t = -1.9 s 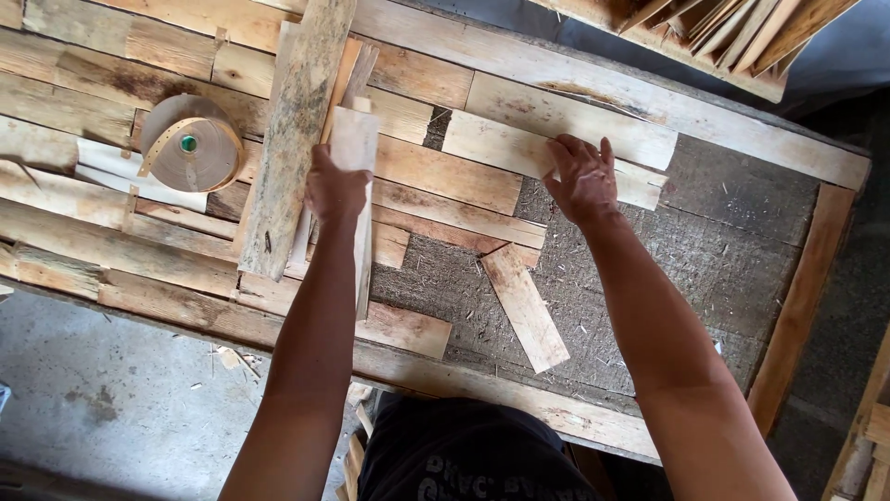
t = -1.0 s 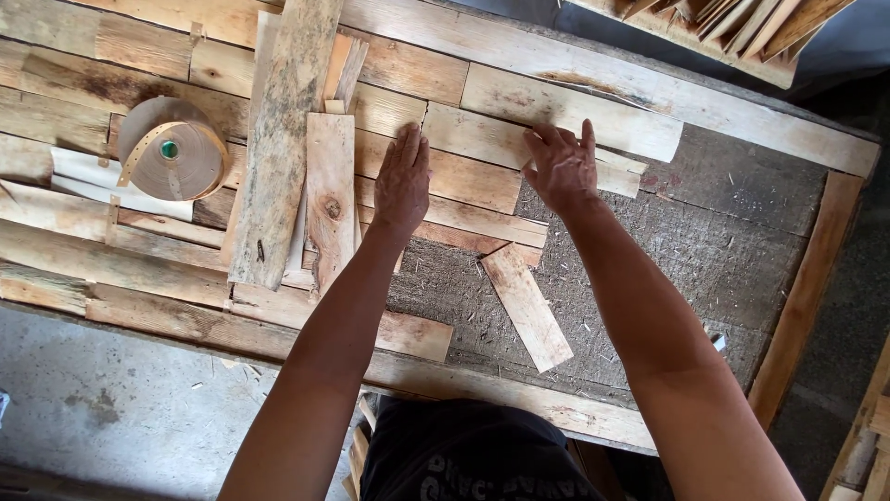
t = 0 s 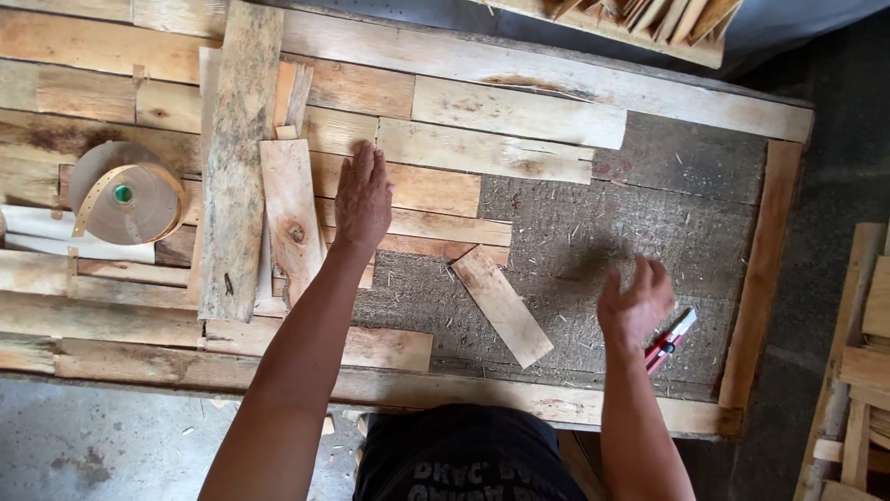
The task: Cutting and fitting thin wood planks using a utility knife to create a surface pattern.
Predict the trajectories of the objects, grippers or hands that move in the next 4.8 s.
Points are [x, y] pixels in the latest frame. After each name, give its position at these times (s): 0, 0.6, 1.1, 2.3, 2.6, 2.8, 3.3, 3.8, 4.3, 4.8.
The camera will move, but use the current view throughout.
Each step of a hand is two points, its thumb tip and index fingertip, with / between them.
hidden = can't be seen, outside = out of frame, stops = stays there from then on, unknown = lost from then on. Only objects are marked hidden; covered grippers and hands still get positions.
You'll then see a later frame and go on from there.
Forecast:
red utility knife: [667, 344] [683, 351] [672, 330] [521, 154] [527, 159] [530, 162] [532, 159] [537, 161] [538, 176] [546, 182]
left hand: [392, 185]/[375, 149] [471, 172]/[486, 151] [475, 166]/[486, 146] [473, 158]/[495, 133] [477, 171]/[506, 140] [467, 176]/[488, 151] [474, 179]/[505, 144] [481, 178]/[508, 145] [482, 171]/[507, 143] [491, 171]/[508, 144]
right hand: [612, 271]/[637, 255] [646, 349]/[678, 359] [646, 331]/[652, 333] [522, 211]/[535, 158] [524, 212]/[538, 160] [525, 213]/[536, 159] [519, 214]/[532, 161] [521, 212]/[529, 164] [527, 218]/[527, 175] [528, 225]/[527, 181]

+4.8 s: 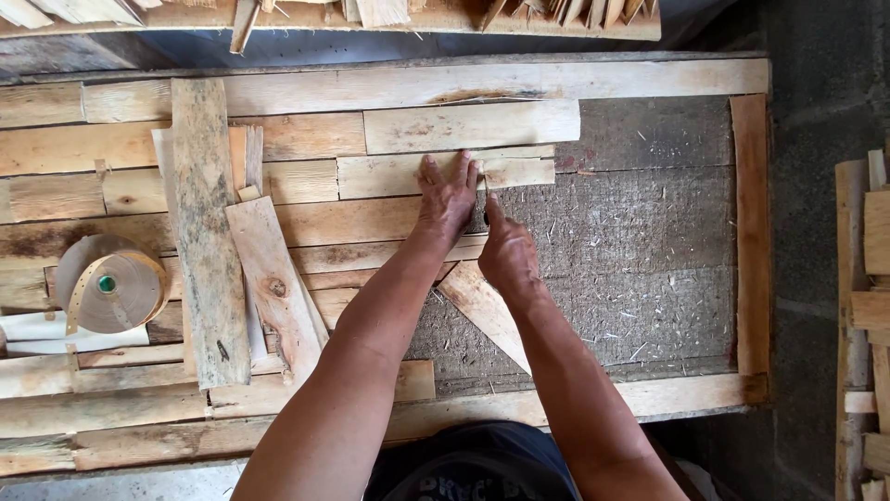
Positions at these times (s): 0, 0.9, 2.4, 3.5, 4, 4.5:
red utility knife: [487, 212] [487, 219] [483, 191] [487, 206] [484, 213] [482, 217]
right hand: [505, 237]/[496, 195] [504, 252]/[495, 204] [485, 215]/[496, 172] [504, 224]/[493, 191] [500, 225]/[495, 196] [498, 237]/[492, 204]

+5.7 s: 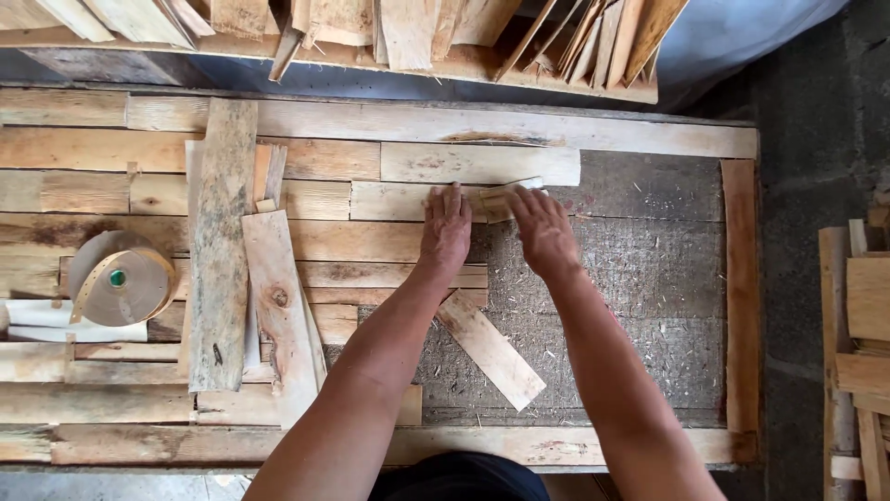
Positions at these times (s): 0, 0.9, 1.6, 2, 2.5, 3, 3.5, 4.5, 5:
small split wood offcut: [510, 198] [542, 243] stops
left hand: [461, 217]/[460, 191] [451, 222]/[460, 186] [455, 223]/[458, 186] [448, 219]/[454, 198] [381, 229]/[364, 202] [384, 231]/[360, 205] [382, 249]/[327, 233] [384, 248]/[325, 233] [388, 252]/[338, 230]
right hand: [526, 224]/[508, 189] [487, 171]/[501, 129] [490, 172]/[499, 128] [491, 207]/[501, 180] [485, 223]/[497, 191] [485, 224]/[496, 196] [470, 240]/[474, 227] [511, 243]/[514, 233] [600, 318]/[611, 307]

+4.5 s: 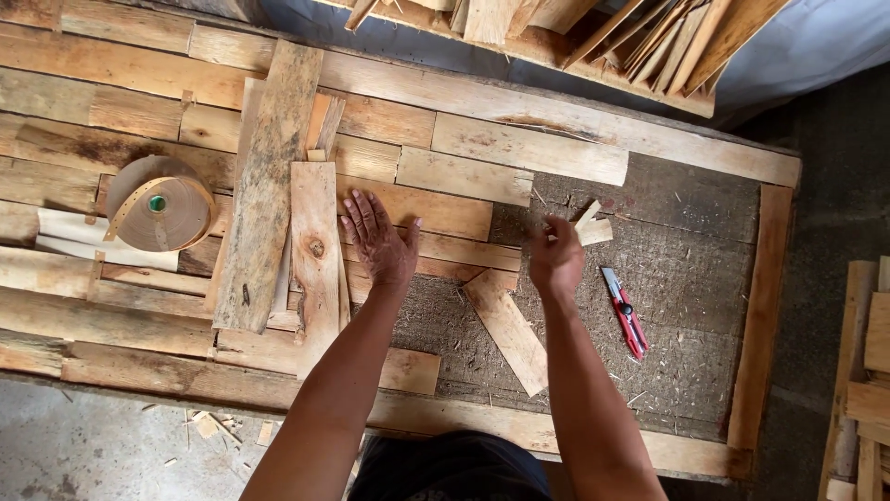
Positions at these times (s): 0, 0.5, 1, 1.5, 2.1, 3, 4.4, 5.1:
red utility knife: [626, 312] [621, 309] [591, 308] [486, 252] [481, 247] [481, 258] [481, 248] [481, 264]
left hand: [419, 217]/[365, 192] [422, 221]/[378, 192] [460, 253]/[480, 228] [456, 240]/[475, 229] [472, 248]/[478, 223] [468, 238]/[478, 223] stops
right hand: [543, 231]/[547, 222] [617, 320]/[629, 310] [586, 320]/[589, 315] [493, 272]/[498, 234] [476, 257]/[497, 229] [491, 284]/[494, 244] [486, 260]/[489, 234] [489, 281]/[490, 247]

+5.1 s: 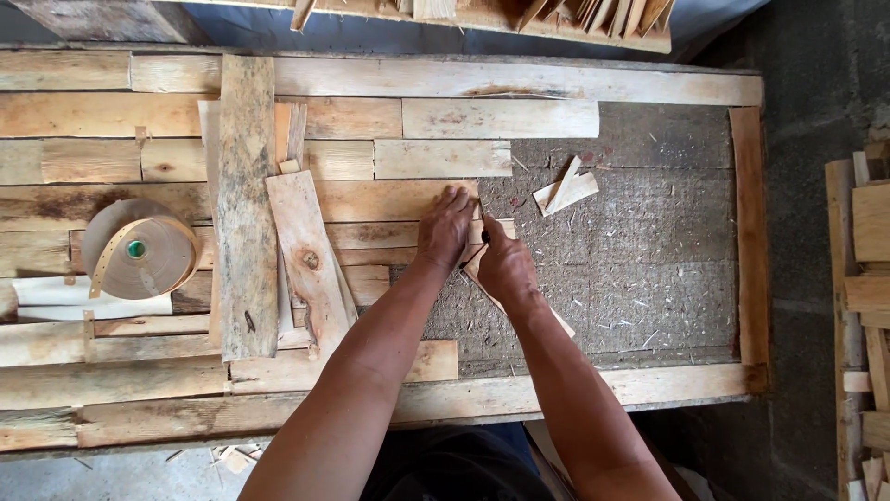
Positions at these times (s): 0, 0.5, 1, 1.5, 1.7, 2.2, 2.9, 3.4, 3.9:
red utility knife: [485, 234] [486, 211] [484, 213] [484, 231] [491, 232] [486, 215] [486, 215] [490, 223] [596, 260]
right hand: [497, 249]/[490, 215] [492, 223]/[492, 196] [488, 222]/[490, 195] [496, 239]/[489, 216] [502, 249]/[493, 224] [492, 231]/[492, 202] [486, 226]/[490, 198] [503, 234]/[494, 203] [584, 272]/[590, 273]

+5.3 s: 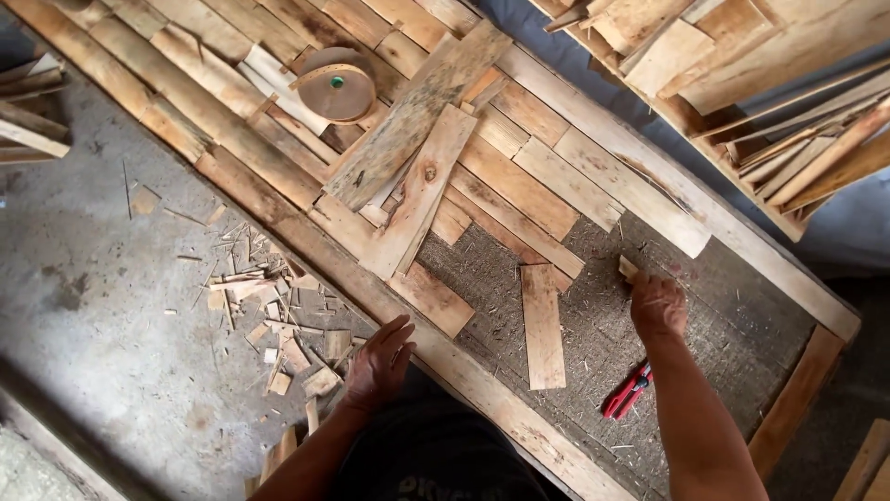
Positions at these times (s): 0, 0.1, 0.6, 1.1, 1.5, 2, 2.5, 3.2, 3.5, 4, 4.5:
small split wood offcut: [630, 270] [632, 271] [428, 313] [293, 346] [212, 241] hidden hidden hidden hidden hidden hidden
long gray mottled plank: [417, 116] [417, 116] [417, 116] [417, 116] [417, 116] [417, 116] [432, 61] outside [395, 63] [588, 247] [596, 289]
short tan plank with a dark end: [542, 326] [542, 326] [542, 326] [542, 326] [542, 326] [542, 326] [542, 326] [551, 296] [549, 298] [602, 347] [615, 368]
left hand: [411, 342]/[410, 323] [410, 350]/[409, 333] [448, 321]/[447, 324] [310, 334]/[315, 334] [201, 239]/[191, 265] [372, 165]/[349, 118] [377, 145]/[346, 82] [346, 127]/[325, 74] [358, 163]/[366, 146] [508, 321]/[505, 327] [536, 352]/[540, 353]
right hand: [642, 297]/[643, 286] [647, 290]/[650, 285] [442, 327]/[443, 306] [410, 356]/[404, 322] [456, 320]/[456, 298] [480, 327]/[490, 312] [499, 323]/[510, 312] [536, 327]/[572, 310] [540, 324]/[580, 305] [606, 367]/[611, 367] [619, 393]/[622, 397]

